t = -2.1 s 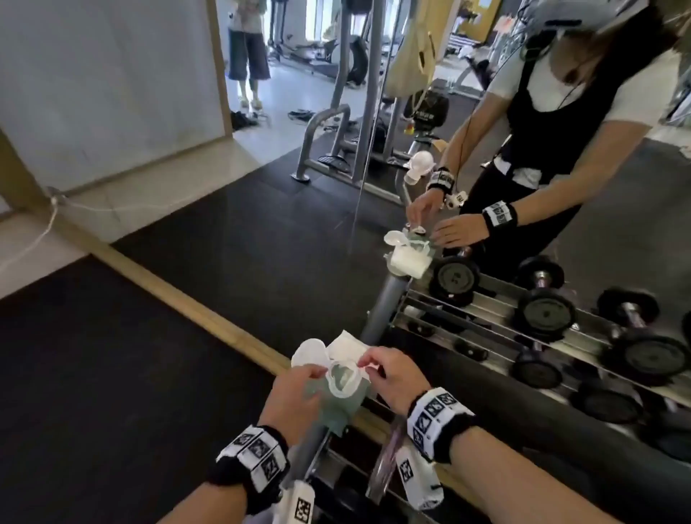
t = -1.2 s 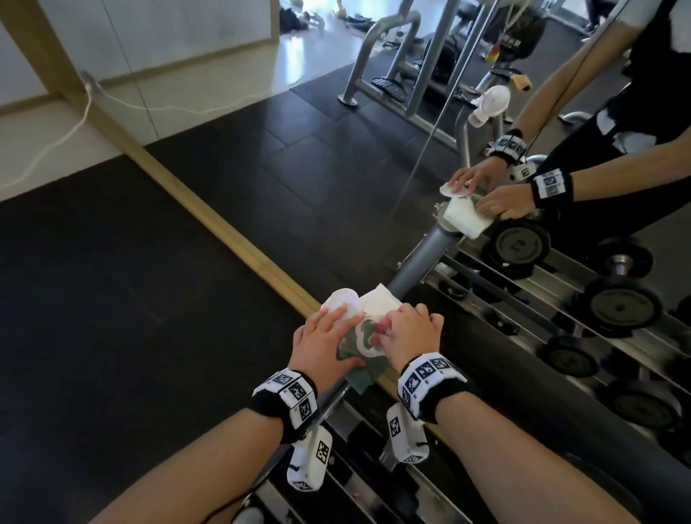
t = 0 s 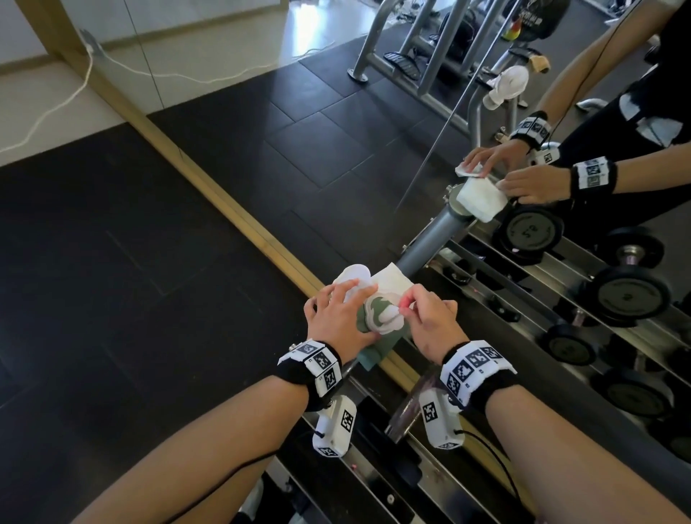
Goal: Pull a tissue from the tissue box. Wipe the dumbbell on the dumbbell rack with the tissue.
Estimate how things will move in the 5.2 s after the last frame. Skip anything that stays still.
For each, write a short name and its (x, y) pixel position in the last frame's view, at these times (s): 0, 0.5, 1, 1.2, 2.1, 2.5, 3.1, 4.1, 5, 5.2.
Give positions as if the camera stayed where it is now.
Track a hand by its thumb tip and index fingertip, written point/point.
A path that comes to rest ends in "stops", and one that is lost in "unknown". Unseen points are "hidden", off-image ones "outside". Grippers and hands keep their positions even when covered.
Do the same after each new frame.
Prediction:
white wet wipe tissue: (390, 313) (393, 315) (434, 297) (455, 323) (442, 447) (417, 450) (492, 411) (428, 395) (418, 402) (415, 400)
left hand: (381, 333)/(372, 285) (386, 333)/(373, 286) (386, 333)/(371, 287) (384, 330)/(377, 280) (442, 409)/(441, 414) (412, 427)/(406, 392) (394, 424)/(387, 409) (399, 439)/(384, 421) stops
right hand: (403, 307)/(402, 311) (400, 308)/(403, 308) (510, 284)/(507, 287) (511, 301)/(518, 313) (447, 478)/(486, 409) (444, 458)/(449, 466) (499, 389)/(493, 390) (437, 412)/(418, 385) (443, 413)/(411, 389) (438, 425)/(403, 394)

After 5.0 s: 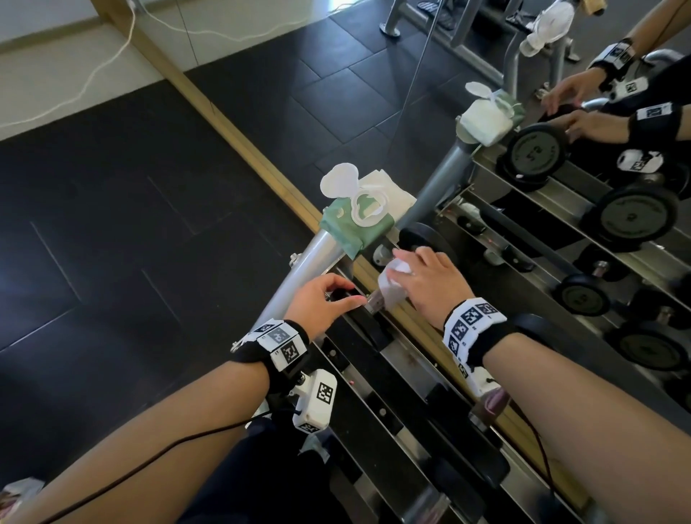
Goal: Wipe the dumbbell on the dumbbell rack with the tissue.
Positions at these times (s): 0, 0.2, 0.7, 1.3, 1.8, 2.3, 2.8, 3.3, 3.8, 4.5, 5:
white wet wipe tissue: (392, 283) (389, 280) (389, 275) (382, 280) (391, 276) (396, 274) (399, 278) (395, 280) (407, 270) (412, 276) (414, 285)
right hand: (413, 293)/(386, 272) (408, 303)/(379, 276) (405, 320)/(375, 276) (399, 331)/(367, 291) (407, 309)/(378, 278) (405, 287)/(400, 255) (385, 292)/(409, 273) (395, 301)/(399, 273) (401, 285)/(401, 262) (407, 284)/(414, 264) (411, 289)/(409, 277)

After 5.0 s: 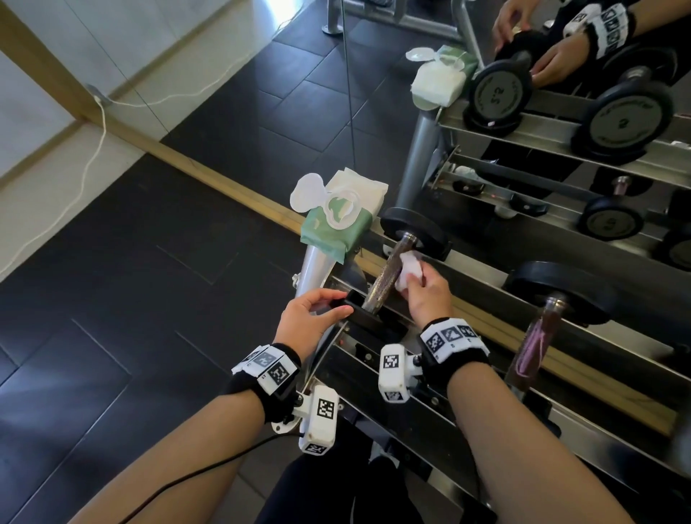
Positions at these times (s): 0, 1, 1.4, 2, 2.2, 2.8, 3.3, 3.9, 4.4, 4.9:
white wet wipe tissue: (409, 269) (406, 275) (393, 295) (392, 297) (394, 290) (394, 296) (387, 298) (372, 250) (372, 275) (372, 299)
right hand: (407, 275)/(403, 263) (408, 268)/(406, 258) (395, 292)/(393, 279) (387, 306)/(382, 291) (394, 295)/(390, 280) (396, 300)/(393, 287) (385, 308)/(384, 296) (388, 253)/(374, 249) (371, 280)/(369, 289) (373, 297)/(363, 303)

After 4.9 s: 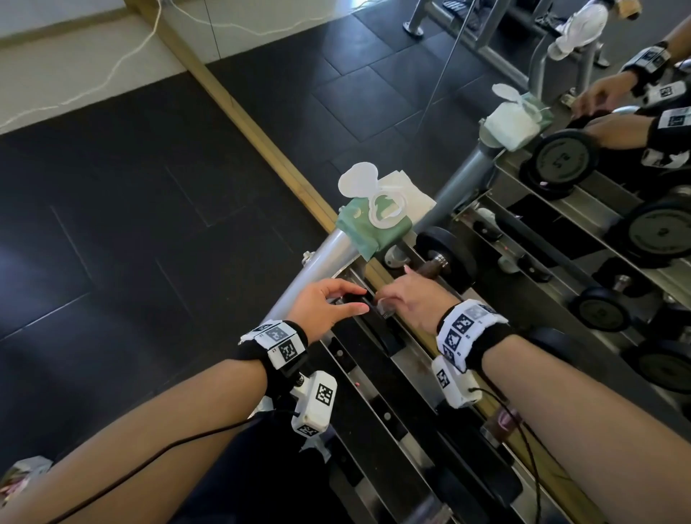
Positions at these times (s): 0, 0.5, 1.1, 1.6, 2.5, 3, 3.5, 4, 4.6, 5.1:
white wet wipe tissue: (385, 305) (382, 288) (388, 288) (411, 288) (507, 374) (543, 400) (536, 395) (526, 397) (514, 400) (508, 406)
left hand: (368, 308)/(366, 293) (368, 309)/(368, 293) (369, 310)/(365, 297) (370, 308)/(364, 297) (432, 350)/(425, 311) (498, 442)/(476, 392) (489, 438)/(481, 417) (492, 437)/(477, 414) (488, 438)/(474, 416) (492, 441)/(478, 421)
right hand: (388, 304)/(374, 306) (395, 316)/(366, 303) (399, 323)/(376, 305) (410, 313)/(398, 291) (524, 365)/(506, 353) (556, 400)/(541, 389) (540, 428)/(517, 396) (552, 444)/(501, 413) (535, 417)/(506, 385) (522, 409)/(504, 384)

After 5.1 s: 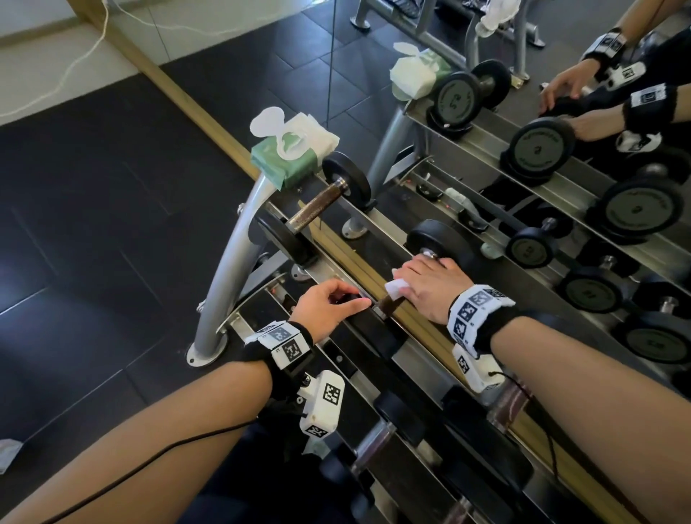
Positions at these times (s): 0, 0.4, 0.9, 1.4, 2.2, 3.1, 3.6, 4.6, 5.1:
white wet wipe tissue: (395, 288) (396, 287) (385, 288) (389, 285) (414, 316) (411, 279) (415, 278) (416, 281) (411, 299)
right hand: (404, 287)/(393, 273) (407, 292)/(389, 273) (398, 328)/(368, 294) (398, 332)/(378, 294) (418, 321)/(433, 307) (422, 277)/(425, 279) (421, 278)/(422, 275) (416, 279)/(425, 277) (410, 294)/(414, 292)

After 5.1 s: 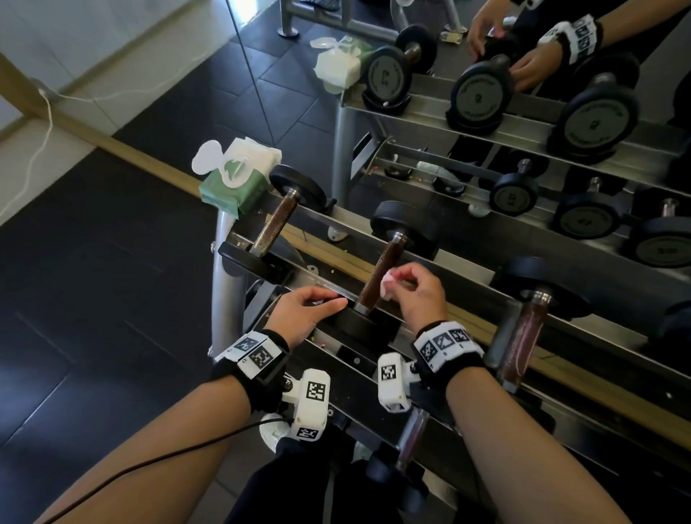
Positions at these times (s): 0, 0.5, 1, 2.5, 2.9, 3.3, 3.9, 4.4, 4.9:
white wet wipe tissue: (388, 285) (383, 294) (398, 256) (369, 293) (372, 261) (364, 267) hidden hidden hidden
right hand: (386, 280)/(388, 278) (384, 291)/(383, 293) (397, 259)/(401, 256) (372, 298)/(369, 289) (374, 257)/(366, 253) (366, 265)/(354, 257) (378, 287)/(355, 290) (377, 290)/(360, 290) (388, 287)/(349, 288)

